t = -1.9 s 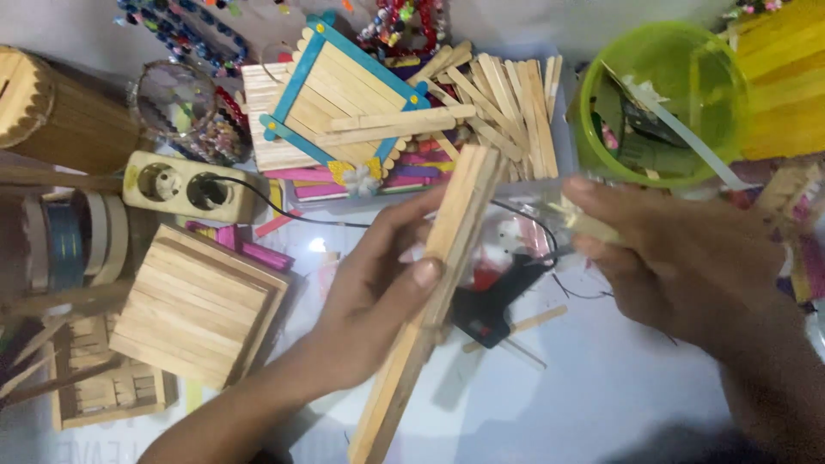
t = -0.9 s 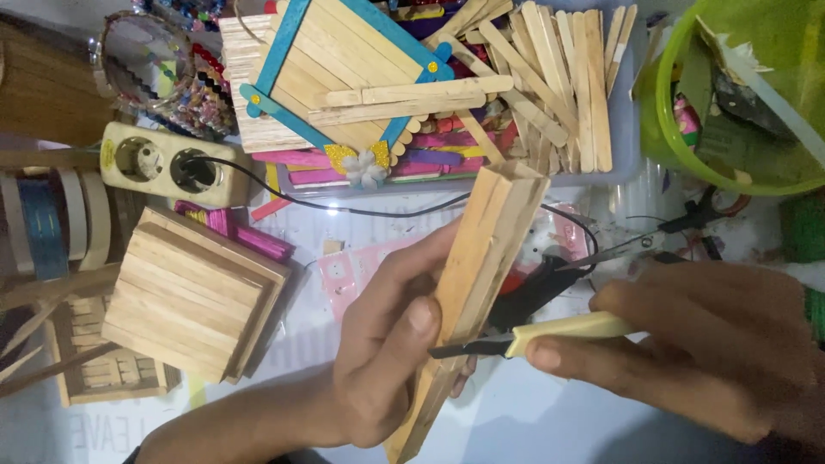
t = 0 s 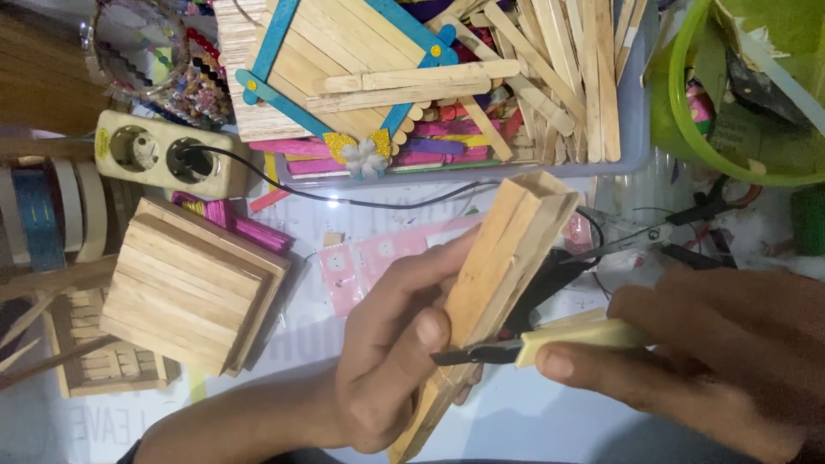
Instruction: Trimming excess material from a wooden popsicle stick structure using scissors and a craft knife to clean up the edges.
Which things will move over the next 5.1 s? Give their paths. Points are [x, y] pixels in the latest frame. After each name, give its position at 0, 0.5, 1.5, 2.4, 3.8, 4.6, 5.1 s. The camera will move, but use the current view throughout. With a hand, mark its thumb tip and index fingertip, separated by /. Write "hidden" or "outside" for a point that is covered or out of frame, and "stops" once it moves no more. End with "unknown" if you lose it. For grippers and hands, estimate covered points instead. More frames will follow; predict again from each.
long popsicle stick beam: [478, 317] [479, 322] [484, 328] [497, 337] [489, 334] stops
pale yellow craft knife: [559, 342] [571, 333] [599, 322] [663, 266] [610, 324] [612, 305] [598, 328]
left hand: [433, 323]/[471, 241] [431, 330]/[469, 245] [437, 335]/[481, 256] [448, 333]/[499, 265] [445, 331]/[489, 265] stops
right hand: [656, 344]/[549, 339] [659, 332]/[563, 334] [624, 336]/[677, 358] [694, 263]/[691, 274] [661, 318]/[661, 345] [722, 320]/[685, 284] [669, 327]/[601, 337]

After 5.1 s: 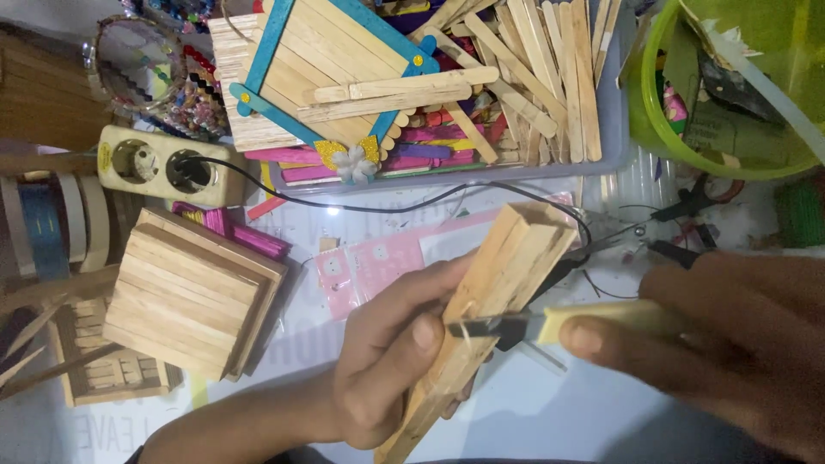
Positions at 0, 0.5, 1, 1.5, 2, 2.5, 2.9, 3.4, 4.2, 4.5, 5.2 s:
long popsicle stick beam: [470, 333] [470, 329] [467, 319] [464, 312] [465, 317] [464, 312] [463, 307] [459, 303] [456, 304] [456, 303] [459, 313]
pale yellow craft knife: [580, 321] [586, 309] [604, 275] [661, 247] [600, 265] [579, 289] [625, 227] [597, 283] [550, 301] [554, 295] [597, 268]
left hand: [430, 326]/[473, 263] [428, 319]/[474, 255] [429, 304]/[472, 243] [430, 303]/[472, 242] [433, 297]/[472, 239] [429, 299]/[471, 242] [433, 291]/[473, 234] [428, 289]/[468, 230] [425, 289]/[462, 228] [427, 290]/[464, 231] [425, 298]/[467, 241]
right hand: [650, 319]/[581, 328] [647, 328]/[577, 314] [665, 303]/[606, 269] [624, 220]/[688, 302] [680, 281]/[596, 262] [653, 310]/[580, 285] [655, 245]/[663, 265] [676, 293]/[623, 268] [589, 329]/[564, 315] [615, 327]/[565, 283] [661, 300]/[586, 274]

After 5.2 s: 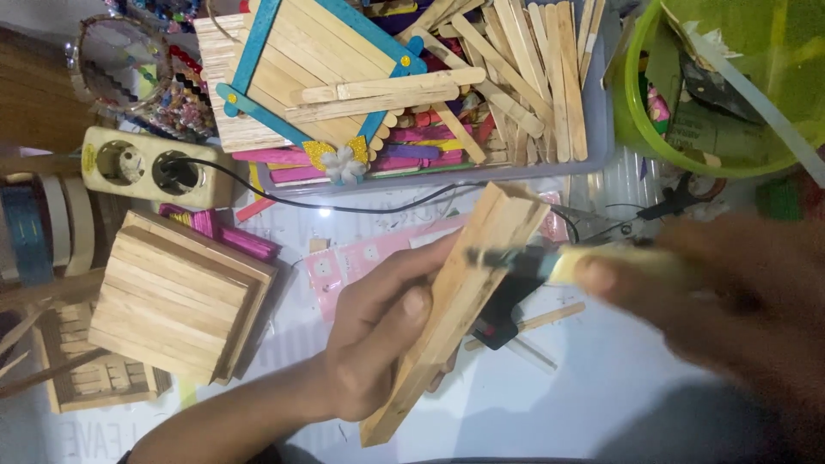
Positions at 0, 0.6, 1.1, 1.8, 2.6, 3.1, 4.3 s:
long popsicle stick beam: [452, 312] [448, 307] [450, 306] [427, 279] [415, 272] [443, 339] [448, 180]
pale yellow craft knife: [588, 266] [610, 227] [582, 253] [624, 172] [673, 219] [623, 210] [554, 290]
left hand: [418, 297]/[460, 240] [417, 292]/[456, 237] [419, 291]/[457, 234] [420, 242]/[473, 244] [412, 231]/[459, 252] [426, 259]/[515, 264] [440, 309]/[488, 206]
right hand: [650, 297]/[577, 271] [633, 287]/[626, 272] [606, 263]/[650, 318] [647, 203]/[614, 134] [673, 263]/[669, 173] [596, 253]/[584, 263] [564, 287]/[538, 283]

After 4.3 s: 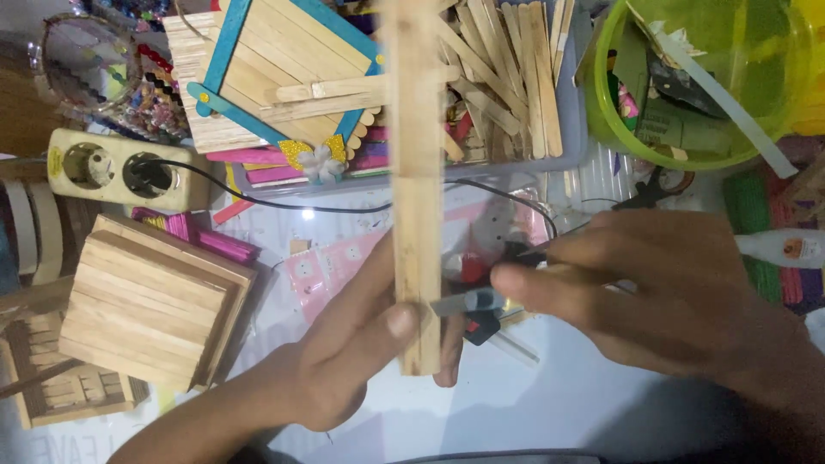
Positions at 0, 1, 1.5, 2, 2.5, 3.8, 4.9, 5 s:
long popsicle stick beam: [416, 180] [484, 162] [492, 158] [485, 159] [506, 187] [410, 220] [478, 237] [479, 234]
pale yellow craft knife: [526, 286] [538, 282] [556, 264] [555, 286] [652, 222] [552, 264] [531, 317] [536, 310]
left hand: [409, 308]/[458, 205] [437, 335]/[479, 257] [437, 329]/[477, 269] [434, 333]/[479, 262] [432, 296]/[489, 285] [403, 288]/[459, 250] [424, 346]/[479, 259] [424, 343]/[481, 259]
right hand: [536, 283]/[510, 280] [527, 291]/[509, 304] [566, 267]/[527, 281] [553, 287]/[524, 308] [613, 237]/[623, 155] [565, 294]/[532, 206] [519, 333]/[485, 338] [521, 323]/[487, 334]

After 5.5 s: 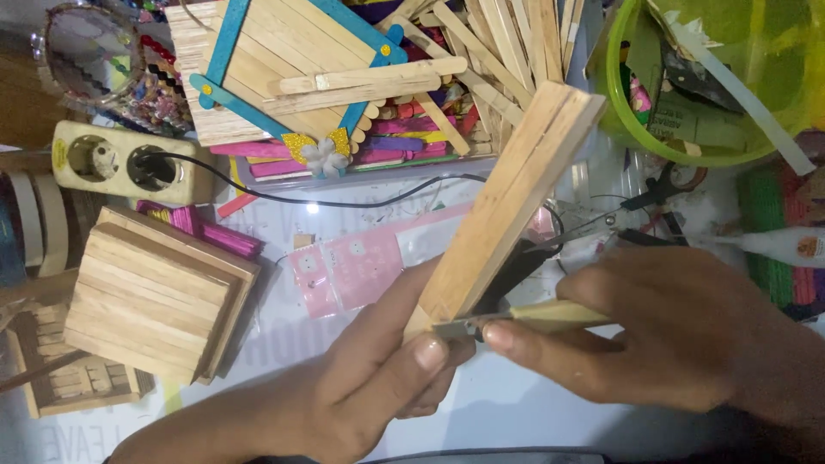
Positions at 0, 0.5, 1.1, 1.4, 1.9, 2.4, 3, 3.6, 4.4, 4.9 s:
pale yellow craft knife: [541, 316] [542, 310] [549, 310] [566, 296] [569, 296] [571, 295] [578, 289] [557, 310] [560, 314] [591, 283]
left hand: [432, 343]/[491, 259] [431, 339]/[492, 277] [432, 347]/[493, 281] [432, 343]/[493, 286] [430, 341]/[493, 287] [433, 343]/[491, 283] [432, 341]/[492, 301] [433, 346]/[492, 278] [432, 348]/[490, 286] [434, 341]/[492, 292]
right hand: [540, 322]/[499, 338] [533, 329]/[556, 347] [541, 332]/[555, 336] [593, 336]/[525, 321] [583, 323]/[526, 322] [592, 322]/[529, 325] [601, 295]/[532, 303] [556, 337]/[570, 334] [569, 330]/[515, 332] [614, 266]/[587, 259]

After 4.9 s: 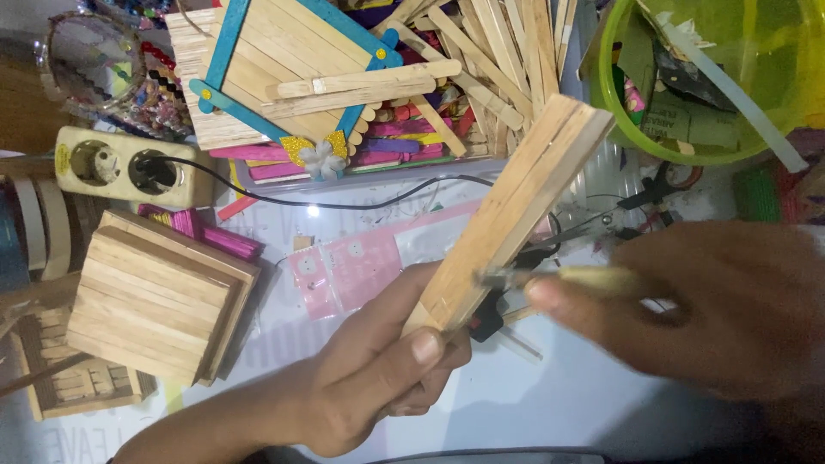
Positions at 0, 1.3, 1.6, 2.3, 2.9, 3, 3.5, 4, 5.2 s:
long popsicle stick beam: [492, 241] [497, 248] [499, 259] [488, 248] [489, 256] [491, 257] [490, 265] stops
pale yellow craft knife: [586, 281] [590, 280] [689, 164] [586, 273] [592, 273] [572, 290] [583, 281] [588, 275] [616, 253]
left hand: [431, 338]/[489, 291] [435, 341]/[495, 278] [436, 348]/[492, 287] [434, 335]/[493, 280] [434, 341]/[492, 296] [435, 339]/[495, 298] [441, 334]/[495, 305] [440, 330]/[490, 309] [440, 331]/[485, 316]
right hand: [609, 264]/[582, 257] [628, 289]/[546, 292] [668, 195]/[686, 242] [613, 288]/[547, 283] [612, 276]/[580, 281] [604, 298]/[535, 304] [614, 290]/[538, 294] [636, 284]/[547, 279] [631, 276]/[559, 271]

